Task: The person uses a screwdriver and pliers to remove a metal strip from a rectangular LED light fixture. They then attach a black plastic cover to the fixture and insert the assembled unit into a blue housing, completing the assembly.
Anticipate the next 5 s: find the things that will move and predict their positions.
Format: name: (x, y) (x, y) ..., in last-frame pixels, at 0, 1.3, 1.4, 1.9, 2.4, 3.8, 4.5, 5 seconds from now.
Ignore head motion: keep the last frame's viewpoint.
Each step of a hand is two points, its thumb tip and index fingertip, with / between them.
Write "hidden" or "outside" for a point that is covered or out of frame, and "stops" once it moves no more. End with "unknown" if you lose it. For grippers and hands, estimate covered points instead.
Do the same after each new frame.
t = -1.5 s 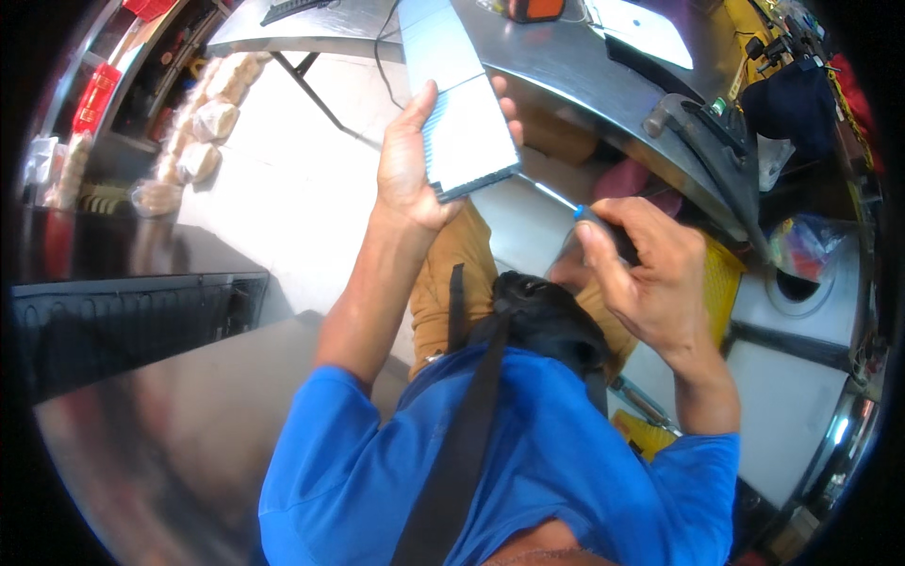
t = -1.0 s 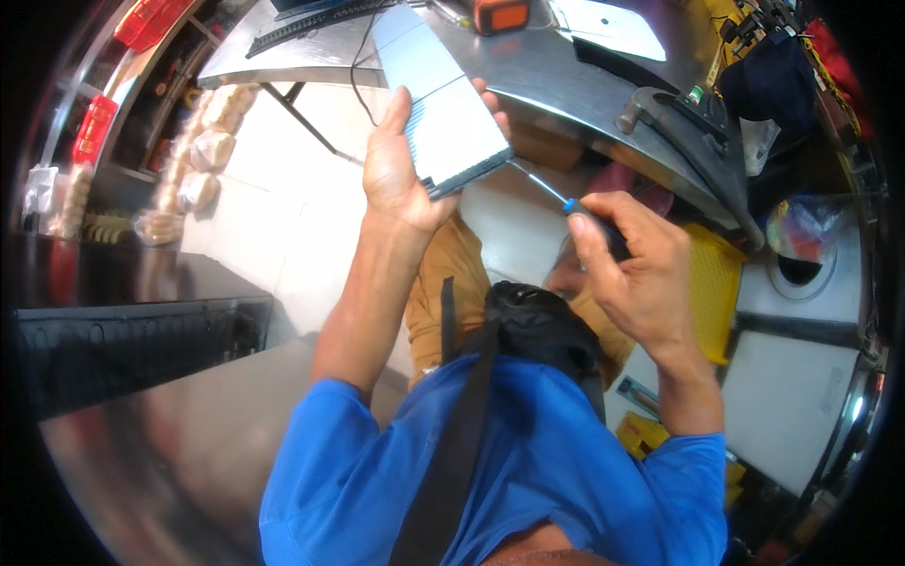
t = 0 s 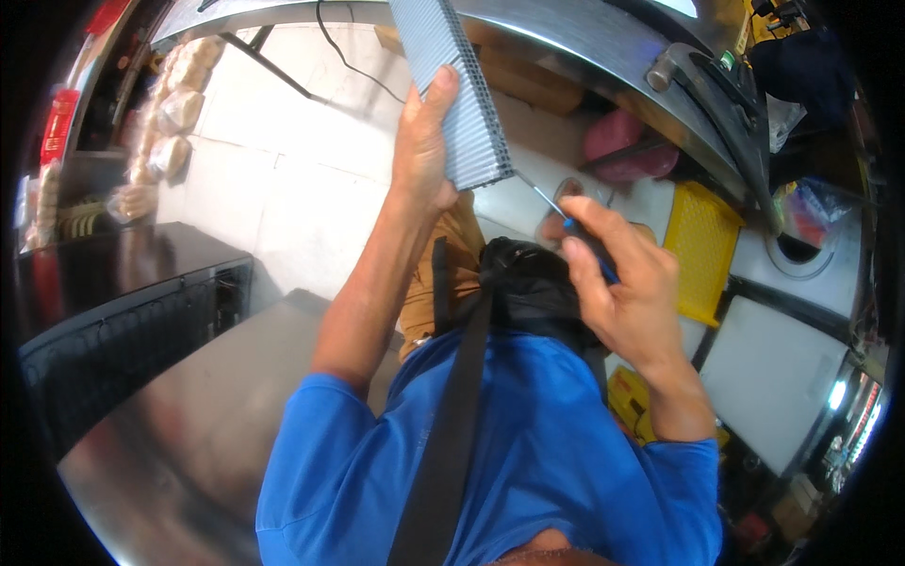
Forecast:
light blue ribbed rectangular panel: (441, 57) (464, 85) (465, 87) (454, 86) (465, 90) (423, 69) (440, 86) (442, 93)
blue and black screwdriver: (573, 226) (547, 193) (543, 196) (549, 202) (550, 205) (521, 195) (511, 208) (494, 214)
left hand: (436, 67)/(463, 83) (505, 123)/(488, 95) (505, 123)/(486, 95) (486, 110)/(479, 90) (505, 123)/(487, 94) (442, 84)/(457, 78) (473, 113)/(469, 99) (476, 123)/(470, 101)
right hand: (568, 243)/(571, 203) (584, 201)/(573, 178) (577, 204)/(568, 183) (584, 211)/(573, 190) (582, 212)/(579, 193) (569, 212)/(560, 180) (562, 209)/(553, 188) (557, 220)/(547, 203)

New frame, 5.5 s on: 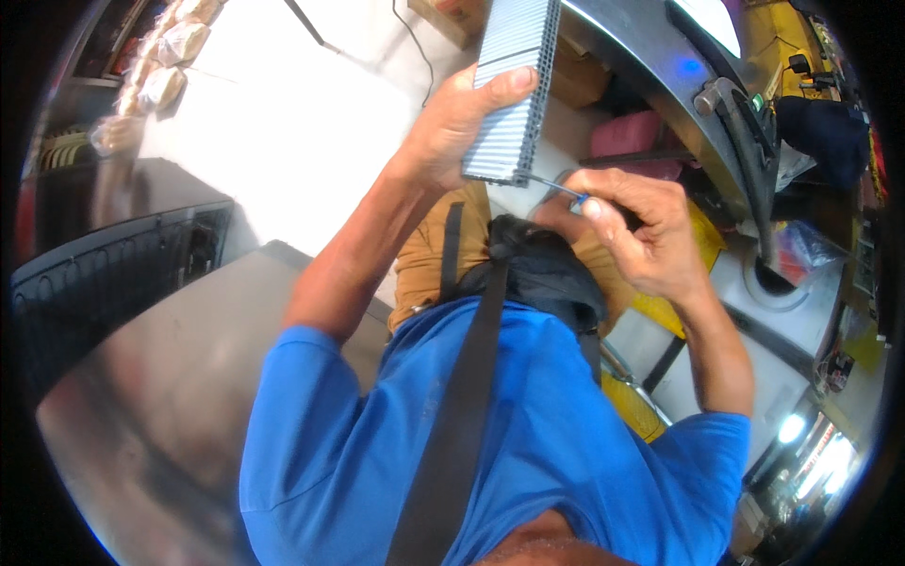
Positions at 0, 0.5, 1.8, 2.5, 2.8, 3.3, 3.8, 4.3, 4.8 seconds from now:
light blue ribbed rectangular panel: (518, 57) (516, 56) (502, 48) (507, 9) outside outside outside outside outside
blue and black screwdriver: (583, 200) (596, 191) (610, 188) (656, 33) (697, 53) (689, 45) stops
cutting pliers with black and yellow handles: hidden hidden hidden hidden hidden (760, 105) (836, 132) (681, 144) (676, 159)
left hand: (526, 67)/(536, 82) (548, 93)/(536, 74) (500, 51)/(517, 69) (533, 87)/(522, 99) (529, 61)/(471, 18) (524, 19)/outside outside outside outside
right hand: (584, 207)/(574, 182) (611, 206)/(605, 190) (606, 198)/(601, 172) (664, 38)/(662, 10) (688, 67)/(703, 48) (756, 105)/(762, 119) (824, 149)/(808, 149) (696, 222)/(740, 217) (691, 233)/(718, 221)

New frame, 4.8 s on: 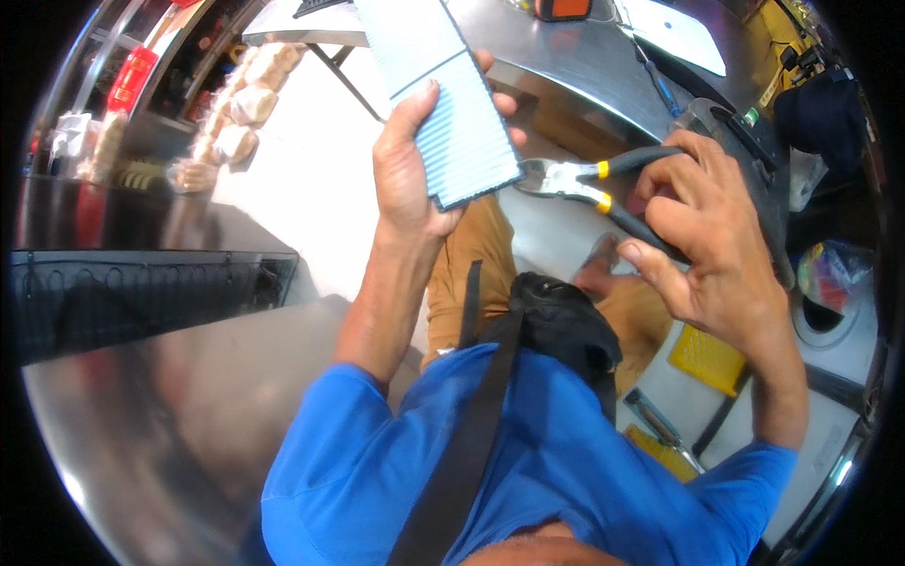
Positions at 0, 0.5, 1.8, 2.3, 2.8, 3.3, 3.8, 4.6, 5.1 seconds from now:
light blue ribbed rectangular panel: (431, 78) (425, 86) (515, 168) (405, 125) (416, 123) (429, 128) (445, 129) (427, 124) (436, 70)
cutting pliers with black and yellow handles: (611, 185) (605, 208) (564, 341) (579, 263) (572, 182) (569, 207) (596, 158) (658, 160) (771, 148)
left hand: (418, 92)/(478, 59) (425, 104)/(470, 67) (498, 210)/(516, 161) (398, 141)/(465, 122) (393, 134)/(458, 115) (406, 142)/(466, 119) (429, 153)/(483, 131) (394, 146)/(457, 123) (448, 129)/(488, 106)
right hand: (637, 250)/(670, 234) (623, 271)/(650, 239) (587, 356)/(576, 369) (579, 306)/(609, 286) (573, 244)/(624, 214) (569, 257)/(618, 226) (604, 188)/(649, 217) (671, 189)/(701, 202) (770, 159)/(781, 178)

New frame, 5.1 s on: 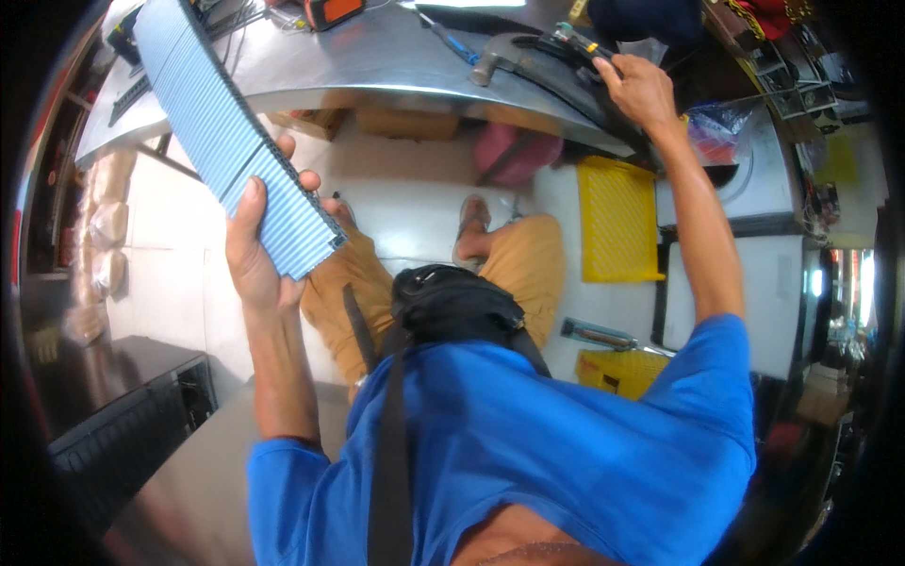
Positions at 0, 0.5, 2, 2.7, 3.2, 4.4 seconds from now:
light blue ribbed rectangular panel: (219, 134) (199, 124) (349, 242) (302, 231) (307, 66) (308, 66)
cutting pliers with black and yellow handles: (594, 51) (591, 26) hidden (583, 40) stops
large black-bladed knife: (488, 23) (488, 23) (488, 23) (488, 23) (488, 23) (523, 2)
left hand: (247, 186)/(279, 143) (274, 198)/(299, 162) (408, 248)/(380, 216) (398, 206)/(366, 168) (430, 69)/(393, 77) (372, 156)/(382, 81)
right hand: (595, 61)/(614, 73) (580, 36)/(595, 34) (423, 227)/(416, 198) (611, 521)/(606, 521) (693, 256)/(679, 199) (534, 29)/outside

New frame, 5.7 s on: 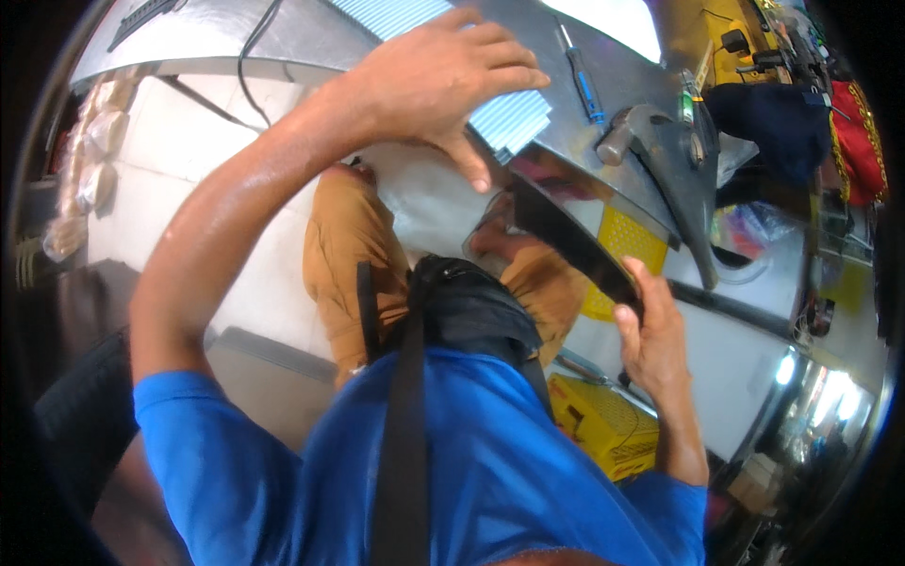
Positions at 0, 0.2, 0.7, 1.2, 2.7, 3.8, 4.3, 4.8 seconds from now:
light blue ribbed rectangular panel: (417, 42) (436, 44) (433, 44) (429, 42) (420, 35) stops
large black-bladed knife: (563, 233) (570, 242) (572, 250) (561, 264) (558, 250) stops
left hand: (465, 189)/(538, 77) (480, 217)/(547, 75) (483, 243)/(555, 94) (484, 254)/(564, 91) (495, 233)/(561, 96) (502, 223)/(571, 94) (504, 216)/(571, 98) (497, 215)/(570, 99)
right hand: (615, 306)/(627, 261) (610, 316)/(633, 264) (603, 320)/(628, 272) (595, 328)/(616, 277) (585, 323)/(603, 284) (594, 323)/(610, 285) (586, 318)/(607, 279) (584, 309)/(614, 266)

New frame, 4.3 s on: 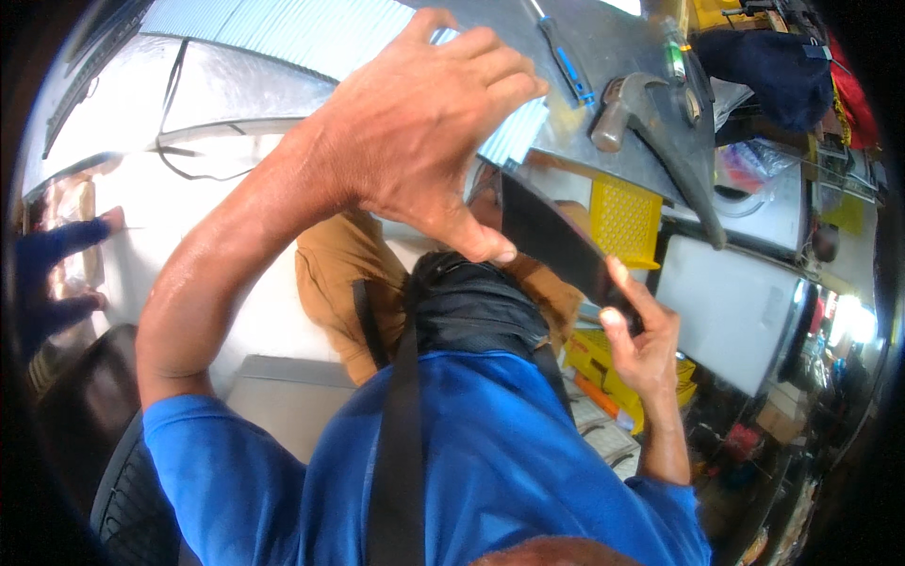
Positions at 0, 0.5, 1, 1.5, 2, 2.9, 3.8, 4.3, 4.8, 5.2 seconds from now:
light blue ribbed rectangular panel: (348, 42) (346, 44) (344, 44) (349, 40) (352, 43) (368, 39) (392, 64) stops
large black-bladed knife: (563, 245) (565, 241) (562, 241) (563, 241) (566, 239) (631, 234) (603, 179) (615, 173) (607, 173) (606, 170)
left hand: (495, 235)/(550, 83) (487, 232)/(548, 84) (482, 260)/(548, 79) (496, 266)/(549, 78) (510, 264)/(547, 86) (491, 212)/(544, 77) (490, 67)/(477, 42) stops
right hand: (597, 312)/(613, 263) (594, 297)/(619, 248) (598, 311)/(611, 265) (608, 309)/(614, 264) (608, 301)/(613, 254) (645, 307)/(620, 280) (633, 232)/(640, 209) (643, 233)/(651, 207) (644, 232)/(649, 207) (654, 232)/(663, 213)

